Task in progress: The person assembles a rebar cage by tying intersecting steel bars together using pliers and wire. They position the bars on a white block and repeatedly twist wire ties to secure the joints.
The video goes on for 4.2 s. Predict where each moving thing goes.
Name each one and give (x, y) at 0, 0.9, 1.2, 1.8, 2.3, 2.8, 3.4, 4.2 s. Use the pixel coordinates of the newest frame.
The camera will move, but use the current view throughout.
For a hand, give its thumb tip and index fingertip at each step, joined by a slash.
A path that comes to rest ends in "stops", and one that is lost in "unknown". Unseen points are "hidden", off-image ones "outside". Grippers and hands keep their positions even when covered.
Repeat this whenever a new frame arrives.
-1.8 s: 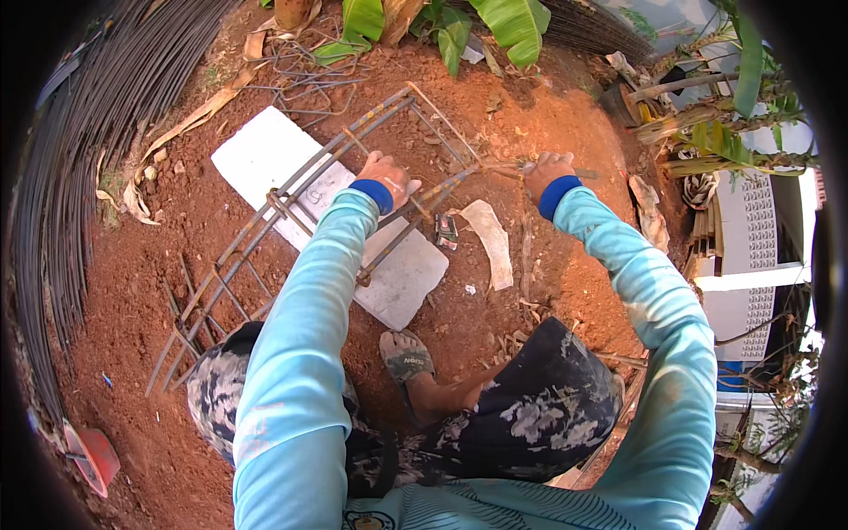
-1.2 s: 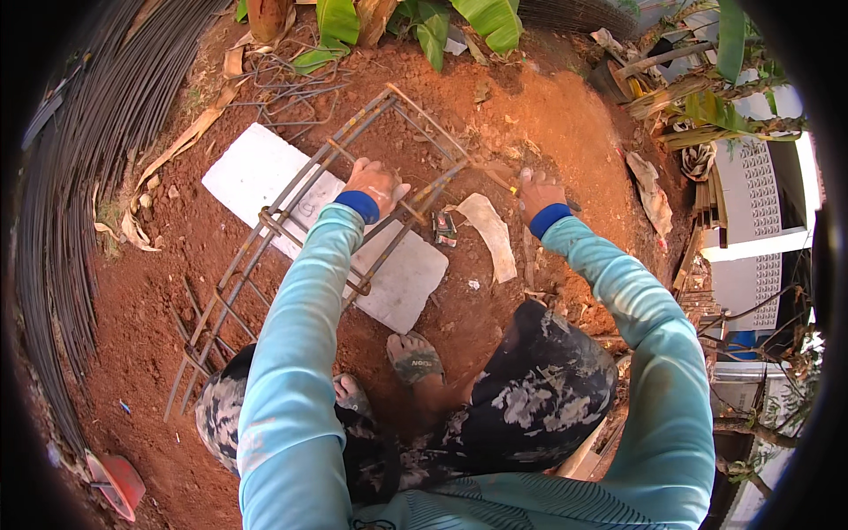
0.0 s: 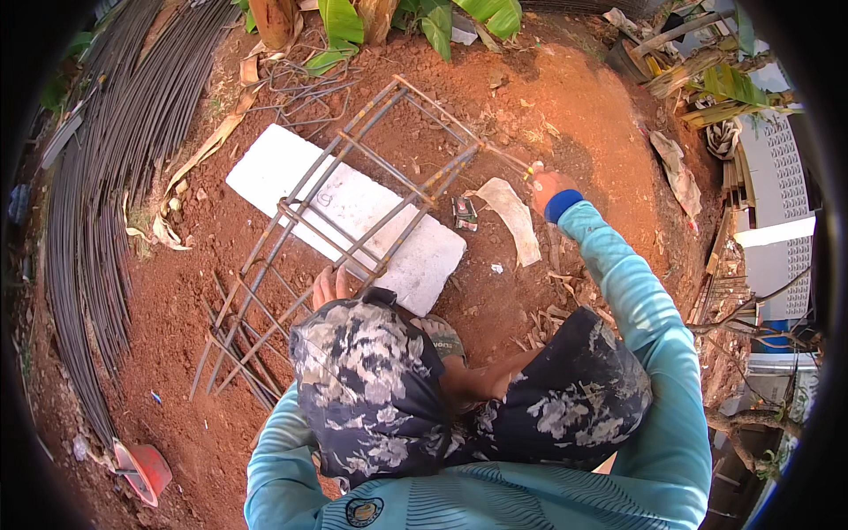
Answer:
rusty steel rebar cage: (318, 232) (322, 231) (346, 215) (374, 197) (380, 200) (382, 202) (348, 187) (343, 193)
rusty pliers with yellow bands: (519, 166) (526, 140) (519, 140) (483, 188) (508, 177) (476, 213) (517, 214) (492, 221)
left hand: (351, 286)/(335, 265) (345, 278)/(337, 265) (331, 154)/(330, 142) (430, 135)/(436, 125) (440, 147)/(438, 134) (442, 148)/(440, 142) (443, 149)/(443, 145) (453, 151)/(453, 143)
right hand: (533, 188)/(540, 180) (535, 149)/(538, 136) (524, 149)/(530, 138) (493, 209)/(501, 188) (520, 197)/(527, 195) (475, 226)/(477, 221) (523, 230)/(529, 226) (496, 247)/(500, 242)

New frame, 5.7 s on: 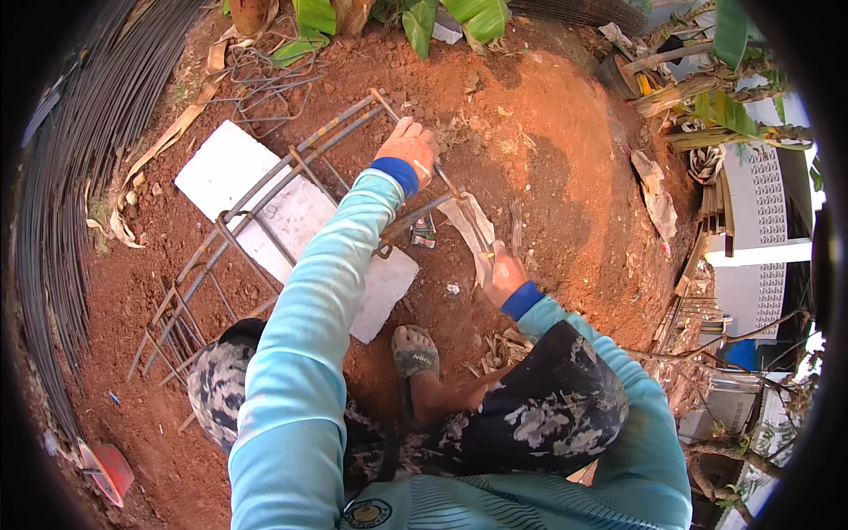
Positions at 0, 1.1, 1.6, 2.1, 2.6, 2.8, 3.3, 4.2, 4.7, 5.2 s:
rusty steel rebar cage: (285, 232) (275, 237) (306, 253) (308, 245) (295, 242) (256, 269) (258, 276) (271, 254) (229, 247) (228, 262)
rusty pliers with yellow bands: (482, 241) (478, 279) (454, 279) (465, 246) (472, 273) (464, 307) (466, 293) (448, 119) (457, 120) (468, 143)
left hand: (422, 165)/(429, 155) (422, 170)/(444, 148) (391, 154)/(397, 142) (298, 235)/(295, 230) (284, 228)/(278, 225) (211, 269)/(207, 264) (229, 314)/(212, 306) (171, 287)/(185, 305) (152, 336)/(177, 338) (126, 346)/(124, 340)
right hand: (479, 253)/(489, 250) (475, 284)/(466, 296) (461, 296)/(472, 295) (474, 255)/(480, 253) (464, 291)/(469, 288) (458, 309)/(454, 317) (461, 294)/(460, 301) (427, 116)/(425, 130) (434, 114)/(425, 124) (447, 134)/(439, 148)

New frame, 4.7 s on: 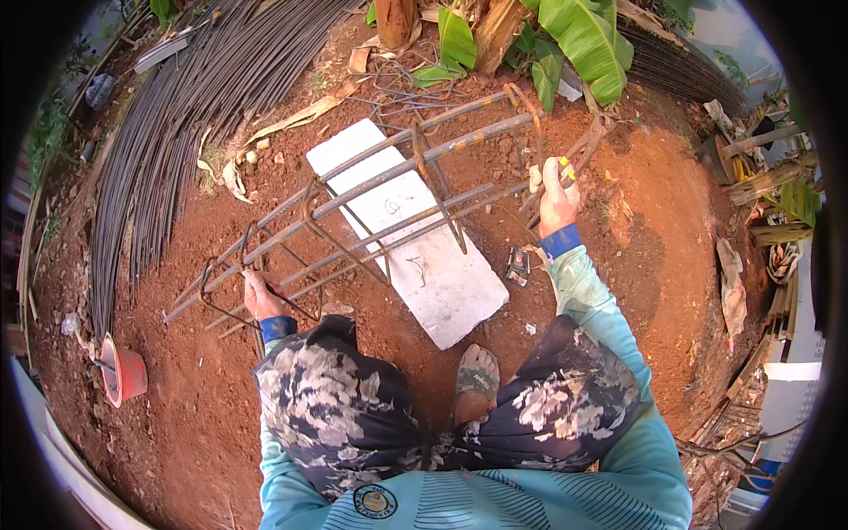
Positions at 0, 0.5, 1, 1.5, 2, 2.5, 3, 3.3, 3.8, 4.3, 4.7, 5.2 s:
rusty steel rebar cage: (355, 219) (347, 233) (369, 212) (424, 198) (423, 204) (403, 214) (399, 223) (401, 226) (408, 225) stops
rusty pliers with yellow bands: (570, 170) (576, 191) (594, 172) (615, 218) (512, 279) (512, 276) (506, 282) (505, 284) (493, 291) (506, 289) (508, 293) (497, 292)
left hand: (244, 271)/(267, 283) (220, 265)/(220, 261) (311, 206)/(299, 212) (413, 177)/(381, 186) (422, 173)/(395, 180) (427, 171)/(405, 178) (430, 176)/(408, 183) (432, 180)/(409, 186) (430, 185)/(410, 190) (430, 187)/(406, 195) stops
right hand: (552, 160)/(543, 167) (560, 180)/(552, 190) (573, 159)/(569, 169) (605, 212)/(596, 217) (511, 283)/(491, 300) (512, 264)/(490, 300) (511, 266)/(486, 307) (511, 272)/(483, 314) (500, 267)/(468, 318) (500, 291)/(499, 318) (510, 284)/(486, 317) (488, 264)/(470, 308)

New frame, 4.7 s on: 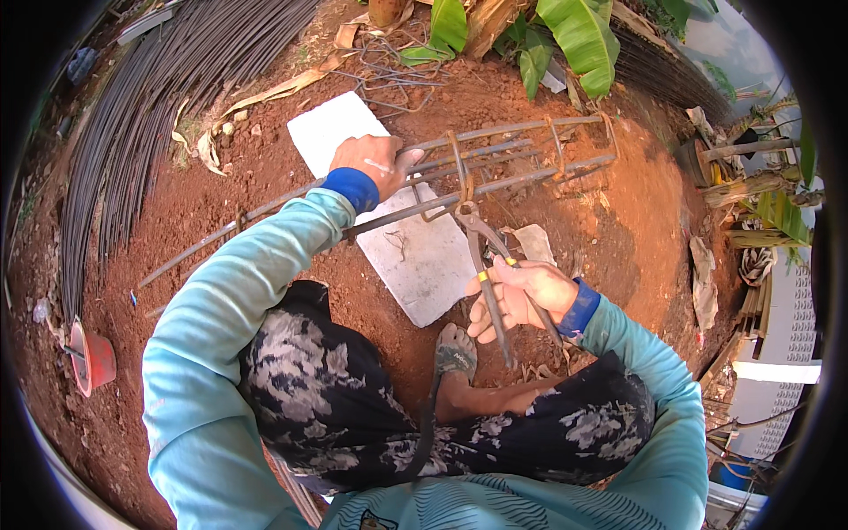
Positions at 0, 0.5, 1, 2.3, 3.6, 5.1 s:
rusty steel rebar cage: (395, 192) (394, 196) (402, 187) (403, 178) (404, 174) (426, 174)
rusty pliers with yellow bands: (497, 269) (489, 266) (512, 222) (495, 250) (496, 244) (520, 301)
right hand: (500, 259)/(473, 293) (481, 237)/(460, 282) (508, 230)/(518, 215) (496, 237)/(472, 272) (483, 237)/(484, 268) (507, 308)/(510, 311)

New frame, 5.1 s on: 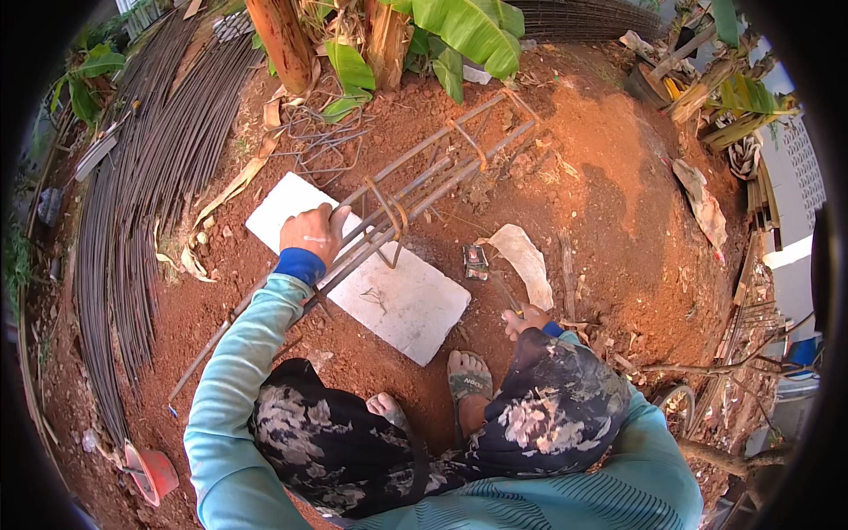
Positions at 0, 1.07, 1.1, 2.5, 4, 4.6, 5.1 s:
rusty steel rebar cage: (368, 232) (379, 230) (379, 231) (380, 230) (378, 225) (376, 219) (370, 214)
rusty pliers with yellow bands: (514, 305) (535, 219) (535, 219) (515, 265) (494, 225) (477, 224) (486, 233)
left hand: (346, 211)/(328, 226) (332, 239)/(312, 255) (332, 239)/(312, 255) (340, 237)/(320, 250) (341, 222)/(323, 237) (335, 218)/(315, 234) (331, 219)/(310, 235)
right hand: (502, 316)/(509, 317) (528, 221)/(528, 233) (528, 221)/(528, 235) (506, 270)/(499, 282) (494, 242)/(510, 239) (475, 233)/(489, 234) (481, 243)/(495, 247)

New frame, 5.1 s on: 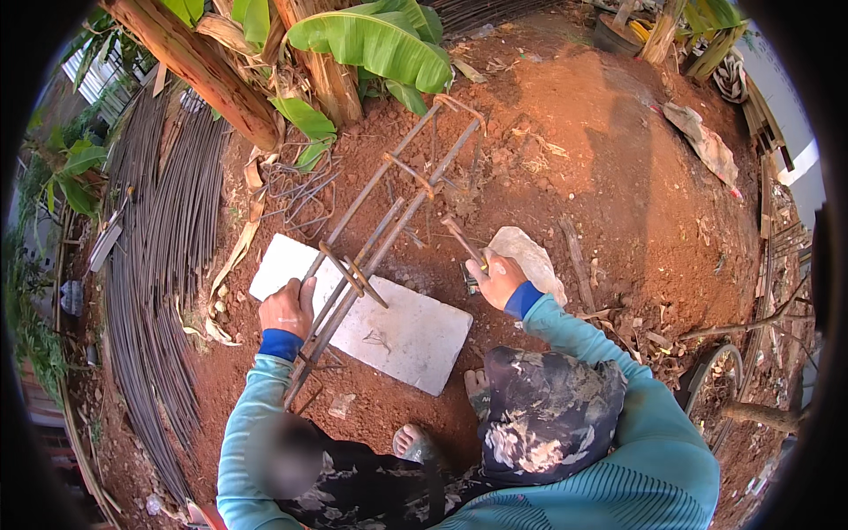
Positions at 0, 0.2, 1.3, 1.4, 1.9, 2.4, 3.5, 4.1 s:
rusty steel rebar cage: (347, 265) (351, 270) (353, 275) (351, 276) (350, 274) (352, 274) (346, 281) (354, 285)
rusty pliers with yellow bands: (470, 250) (472, 240) (478, 264) (475, 263) (486, 251) (506, 243) (474, 274) (482, 241)
left hand: (310, 280)/(297, 298) (311, 284)/(297, 303) (315, 288)/(302, 306) (317, 289)/(304, 305) (313, 292)/(299, 310) (302, 304)/(292, 320) (297, 315)/(286, 329) (312, 312)/(299, 325)
right hand: (466, 263)/(485, 261) (465, 250)/(476, 258) (468, 260)/(462, 278) (465, 258)/(457, 275) (478, 245)/(473, 258) (501, 239)/(489, 253) (479, 295)/(479, 278) (497, 264)/(493, 231)

